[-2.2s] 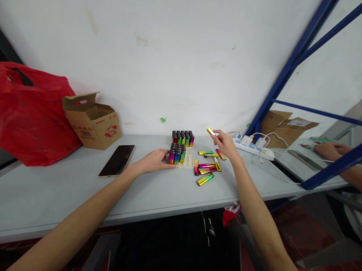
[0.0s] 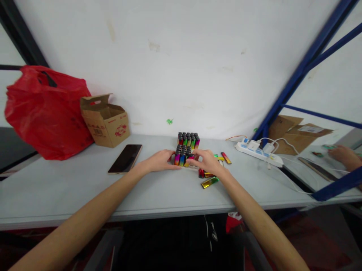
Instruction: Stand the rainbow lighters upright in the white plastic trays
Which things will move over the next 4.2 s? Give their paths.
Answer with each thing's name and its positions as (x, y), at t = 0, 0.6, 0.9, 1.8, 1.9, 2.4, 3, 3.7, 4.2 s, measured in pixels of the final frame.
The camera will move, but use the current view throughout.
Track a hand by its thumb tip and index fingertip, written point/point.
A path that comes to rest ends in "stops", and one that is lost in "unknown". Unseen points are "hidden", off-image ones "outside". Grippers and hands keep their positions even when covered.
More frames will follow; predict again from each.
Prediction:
green-gold rainbow lighter: (215, 156) (215, 156) (215, 156) (209, 139) (209, 142) (205, 146) (203, 147) (194, 153) (193, 152)
right hand: (186, 160)/(192, 161) (185, 165)/(195, 167) (206, 148)/(206, 148) (207, 143)/(206, 141) (208, 139)/(206, 143) (197, 144)/(201, 153) (197, 145)/(198, 152) (192, 152)/(194, 154) (203, 160)/(202, 152)

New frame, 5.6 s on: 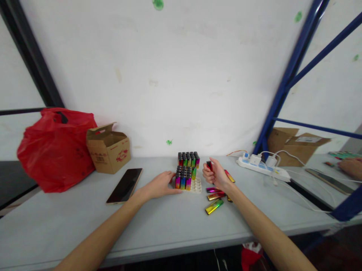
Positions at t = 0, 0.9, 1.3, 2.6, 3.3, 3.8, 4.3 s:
red-gold rainbow lighter: (209, 166) (204, 169) (203, 172) (196, 175) stops
gold rainbow lighter: (220, 182) (220, 182) (220, 182) (220, 182) (220, 182) (220, 182) (209, 166)
right hand: (208, 159)/(210, 171) (202, 160)/(202, 172) (200, 164)/(203, 174) (196, 172)/(200, 174) (194, 175)/(201, 180) (219, 174)/(218, 172) (210, 168)/(211, 164)

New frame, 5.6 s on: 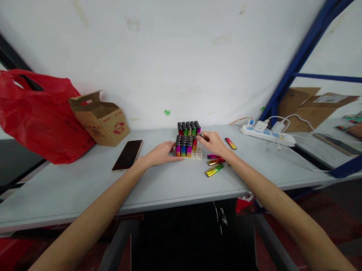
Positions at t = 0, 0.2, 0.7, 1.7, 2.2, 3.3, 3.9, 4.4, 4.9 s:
gold rainbow lighter: (203, 137) (201, 134) (196, 144) (194, 146) (194, 146) (194, 146) hidden hidden hidden
red-gold rainbow lighter: (231, 143) (231, 143) (231, 143) (231, 143) (211, 127) (199, 135) (195, 145) stops
right hand: (197, 137)/(204, 142) (198, 135)/(198, 137) (195, 140)/(195, 139) (229, 138)/(233, 135) (208, 129)/(208, 132) (197, 135)/(196, 138) (193, 149)/(196, 148) (194, 153)/(201, 153) (215, 155)/(214, 152)

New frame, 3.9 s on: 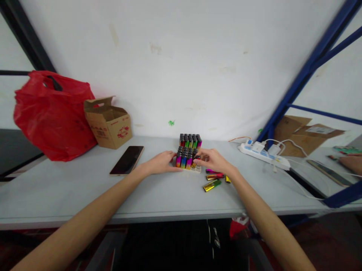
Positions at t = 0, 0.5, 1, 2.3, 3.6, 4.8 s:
magenta-gold rainbow lighter: (213, 171) (213, 171) (211, 170) (209, 142) (212, 146) (206, 147)
right hand: (194, 163)/(197, 161) (194, 166)/(201, 167) (214, 170)/(213, 167) (208, 144)/(203, 141) (206, 144)/(208, 152) (203, 149)/(201, 150)

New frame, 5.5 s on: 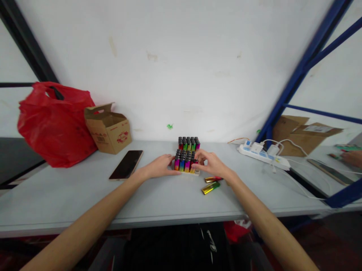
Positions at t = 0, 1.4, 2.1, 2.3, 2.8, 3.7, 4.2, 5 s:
magenta-gold rainbow lighter: (194, 165) (193, 166) (193, 166) (192, 167) (187, 170) stops
red-gold rainbow lighter: (213, 179) (212, 155) (207, 154) (205, 152) (205, 154) (196, 159) stops
magenta-gold rainbow lighter: (227, 177) (227, 177) (227, 177) (227, 177) (227, 177) (227, 177) (227, 177) (211, 138)
right hand: (193, 166)/(195, 160) (212, 157)/(213, 157) (204, 146)/(203, 150) (203, 145)/(205, 155) (202, 146)/(204, 157) (193, 161)/(194, 157) (219, 164)/(223, 160) (215, 139)/(216, 141)

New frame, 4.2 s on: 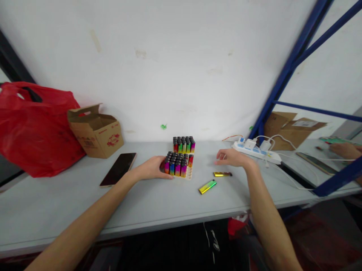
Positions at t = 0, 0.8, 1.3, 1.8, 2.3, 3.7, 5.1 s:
magenta-gold rainbow lighter: (222, 174) (207, 139) (203, 143) (198, 151) (195, 153) (191, 165) (189, 163)
green-gold rainbow lighter: (208, 187) (208, 187) (208, 187) (208, 187) (208, 187) (208, 187) (197, 152)
right hand: (215, 162)/(218, 159) (210, 138)/(210, 140) (201, 139)/(199, 143) (197, 144)/(199, 155) (194, 151)/(194, 151) (190, 163)/(186, 160) (197, 153)/(197, 151)

